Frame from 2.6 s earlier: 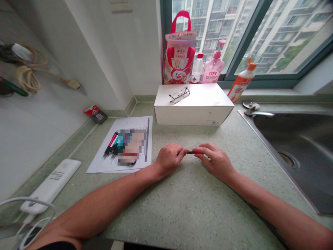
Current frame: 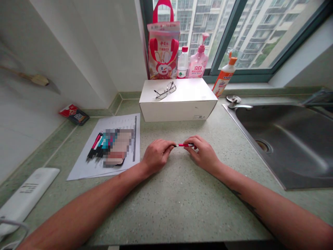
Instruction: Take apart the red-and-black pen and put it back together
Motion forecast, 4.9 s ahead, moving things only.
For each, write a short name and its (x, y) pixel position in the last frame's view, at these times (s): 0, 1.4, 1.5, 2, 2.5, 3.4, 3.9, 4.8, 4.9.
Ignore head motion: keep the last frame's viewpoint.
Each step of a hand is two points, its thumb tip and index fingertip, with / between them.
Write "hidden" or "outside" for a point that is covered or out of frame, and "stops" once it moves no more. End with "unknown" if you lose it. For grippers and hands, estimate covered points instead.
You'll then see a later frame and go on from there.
red pen barrel with clip: (185, 145) (193, 131) (193, 133) (189, 135) (189, 137) stops
black pen grip section: (173, 146) (166, 145) (166, 145) (166, 145) (169, 146) (171, 152) (171, 152) (171, 147) (171, 147)
thin white ink refill: hidden (174, 136) (175, 136) (174, 137) (179, 142) (179, 152) (180, 151) (181, 146) (181, 146)
left hand: (173, 147)/(175, 147) (170, 143)/(171, 140) (171, 143)/(171, 141) (171, 144)/(172, 143) (172, 146)/(173, 147) (174, 151)/(174, 152) (174, 151)/(174, 152) (173, 148)/(174, 145) (172, 148)/(173, 147)
right hand: (185, 146)/(184, 146) (192, 132)/(195, 131) (190, 134)/(192, 132) (189, 139)/(188, 136) (190, 139)/(185, 137) (192, 139)/(185, 139) (186, 139)/(182, 136) (190, 144)/(187, 146) (191, 144)/(188, 147)

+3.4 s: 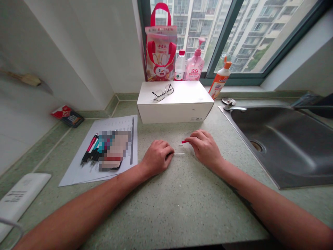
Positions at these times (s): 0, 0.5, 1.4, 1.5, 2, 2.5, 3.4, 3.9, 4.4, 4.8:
black pen grip section: (169, 154) (169, 154) (169, 149) (169, 149) (169, 150) (169, 149) (175, 151) (178, 149) (178, 152) (179, 148)
thin white ink refill: (178, 154) (179, 153) (179, 147) (180, 148) (181, 151) (179, 151) hidden hidden hidden hidden
left hand: (173, 153)/(172, 154) (173, 153)/(173, 154) (171, 150)/(172, 147) (171, 150)/(171, 149) (171, 150)/(171, 150) (173, 150)/(173, 147) (175, 153)/(178, 150) (173, 149)/(175, 149) (171, 152)/(171, 152) (175, 148)/(176, 148)
right hand: (190, 141)/(184, 141) (184, 141)/(180, 138) (188, 146)/(186, 148) (190, 146)/(186, 149) (193, 150)/(192, 152) (186, 151)/(185, 152) (181, 153)/(181, 154) (183, 149)/(182, 152) (176, 155)/(175, 155) (179, 148)/(177, 150)

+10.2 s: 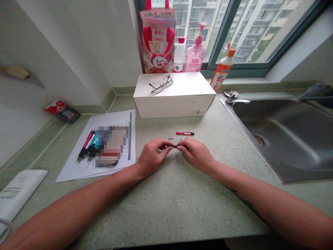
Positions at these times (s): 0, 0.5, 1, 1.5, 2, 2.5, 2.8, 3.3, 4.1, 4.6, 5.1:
red pen barrel with clip: (185, 133) (185, 133) (185, 133) (185, 133) (185, 133) (185, 133) (184, 133) (184, 135) (183, 136) (191, 131) (192, 129)
black pen grip section: (176, 147) (178, 146) (177, 147) (180, 160) stops
thin white ink refill: hidden hidden hidden (177, 146) (177, 144) (176, 146) (182, 147) (182, 148) (182, 148) (183, 145) (177, 128)
small metal pen spring: (170, 139) (170, 139) (170, 139) (171, 138) hidden hidden hidden hidden (173, 147) hidden hidden
left hand: (172, 147)/(172, 146) (172, 147)/(172, 146) (172, 147)/(172, 147) (171, 144)/(171, 142) (169, 141)/(168, 143) (172, 145)/(171, 145) (174, 142)/(175, 140) (177, 136)/(176, 138) (177, 136)/(175, 131) (176, 143)/(173, 143) (167, 130)/(168, 131)
right hand: (178, 148)/(178, 148) (177, 149)/(177, 145) (178, 148)/(179, 148) (183, 145)/(183, 146) (184, 143)/(185, 146) (180, 146)/(181, 148) (186, 135)/(182, 132) (186, 136)/(186, 136) (185, 138)/(180, 135) (191, 132)/(187, 131) (193, 129)/(189, 128)

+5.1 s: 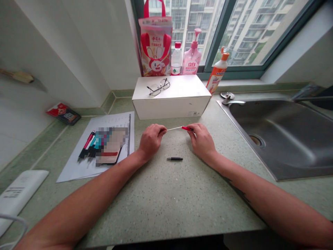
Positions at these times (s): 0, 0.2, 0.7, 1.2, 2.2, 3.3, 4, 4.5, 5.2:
red pen barrel with clip: (188, 129) (188, 129) (181, 134) (187, 129) (179, 141) (177, 141) (179, 140) (178, 139) (181, 136)
black pen grip section: (175, 159) (175, 159) (175, 159) (178, 156) (165, 141) (168, 141) (169, 139) (169, 138) (169, 141)
left hand: (165, 131)/(165, 132) (164, 130)/(165, 131) (171, 135)/(171, 131) (182, 159)/(180, 157) (172, 143)/(172, 140) (170, 140)/(169, 141) (169, 139)/(168, 139) (169, 139)/(169, 139) (170, 144)/(169, 141)
right hand: (189, 130)/(185, 129) (189, 130)/(186, 129) (185, 136)/(179, 133) (191, 133)/(182, 126) (178, 143)/(175, 140) (177, 142)/(177, 142) (178, 141)/(177, 142) (178, 141)/(177, 141) (185, 131)/(186, 127)

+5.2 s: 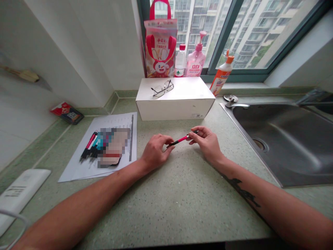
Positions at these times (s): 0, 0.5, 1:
left hand: (173, 146)/(173, 143) (174, 152)/(175, 152) (174, 152)/(174, 152)
right hand: (189, 133)/(190, 130) (188, 134)/(184, 128) (188, 134)/(185, 125)

